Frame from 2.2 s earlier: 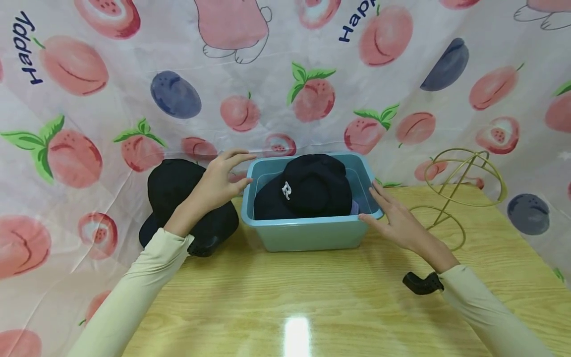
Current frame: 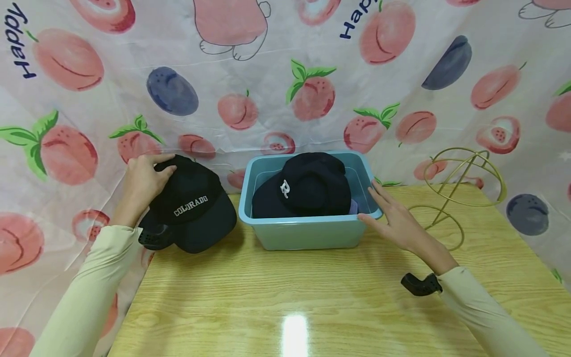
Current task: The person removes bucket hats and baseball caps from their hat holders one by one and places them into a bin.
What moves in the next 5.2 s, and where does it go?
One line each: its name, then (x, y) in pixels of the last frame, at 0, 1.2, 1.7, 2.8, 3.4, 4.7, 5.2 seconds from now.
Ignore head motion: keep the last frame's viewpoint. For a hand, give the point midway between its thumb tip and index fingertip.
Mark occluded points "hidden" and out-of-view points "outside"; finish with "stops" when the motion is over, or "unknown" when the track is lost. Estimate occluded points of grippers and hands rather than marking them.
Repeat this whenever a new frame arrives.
black Colorado baseball cap: (190, 202) (192, 200) (190, 198) (186, 183) (196, 177) (259, 158) (286, 161)
left hand: (177, 159) (169, 157) (164, 153) (165, 135) (179, 127) (243, 109) (267, 114)

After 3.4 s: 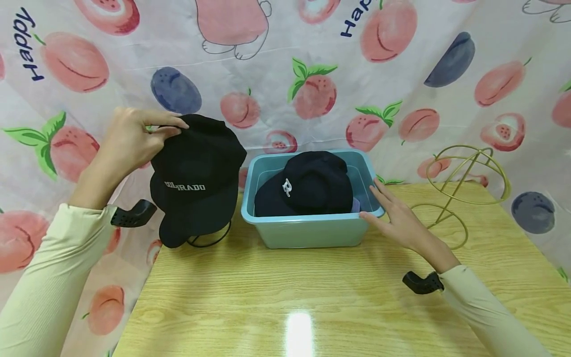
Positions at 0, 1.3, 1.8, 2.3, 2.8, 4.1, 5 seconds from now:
black Colorado baseball cap: (197, 174) (258, 155) (286, 159) (299, 168) (311, 177) (320, 188) (310, 188)
left hand: (182, 126) (244, 108) (268, 112) (290, 122) (311, 137) (327, 165) (297, 156)

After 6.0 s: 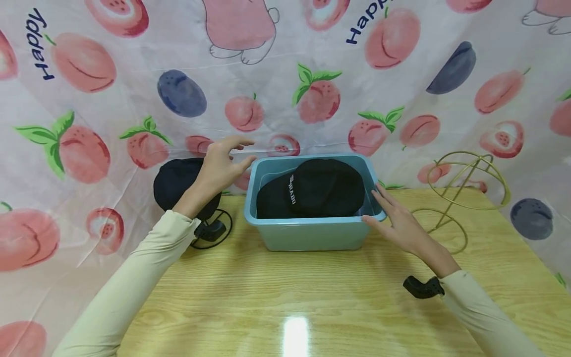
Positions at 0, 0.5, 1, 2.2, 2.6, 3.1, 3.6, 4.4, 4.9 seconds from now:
plain navy baseball cap: (178, 186) (178, 186) (178, 186) (178, 186) (196, 196) (196, 194) (192, 187) (169, 182) (154, 183)
left hand: (258, 150) (237, 148) (215, 149) (179, 162) (180, 167) (178, 162) (168, 157) (131, 160) (111, 152)

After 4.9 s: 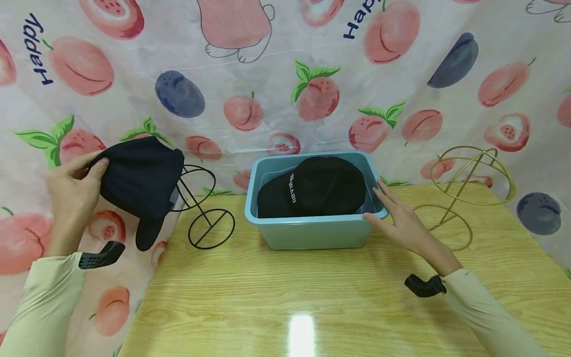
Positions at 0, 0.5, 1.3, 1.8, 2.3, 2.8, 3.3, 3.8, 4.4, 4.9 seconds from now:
plain navy baseball cap: (143, 183) (147, 173) (173, 153) (208, 145) (251, 142) (286, 149) (310, 159) (321, 167) (327, 176) (326, 178)
left hand: (110, 153) (110, 136) (140, 104) (178, 92) (226, 96) (269, 104) (297, 116) (313, 124) (327, 134) (343, 157)

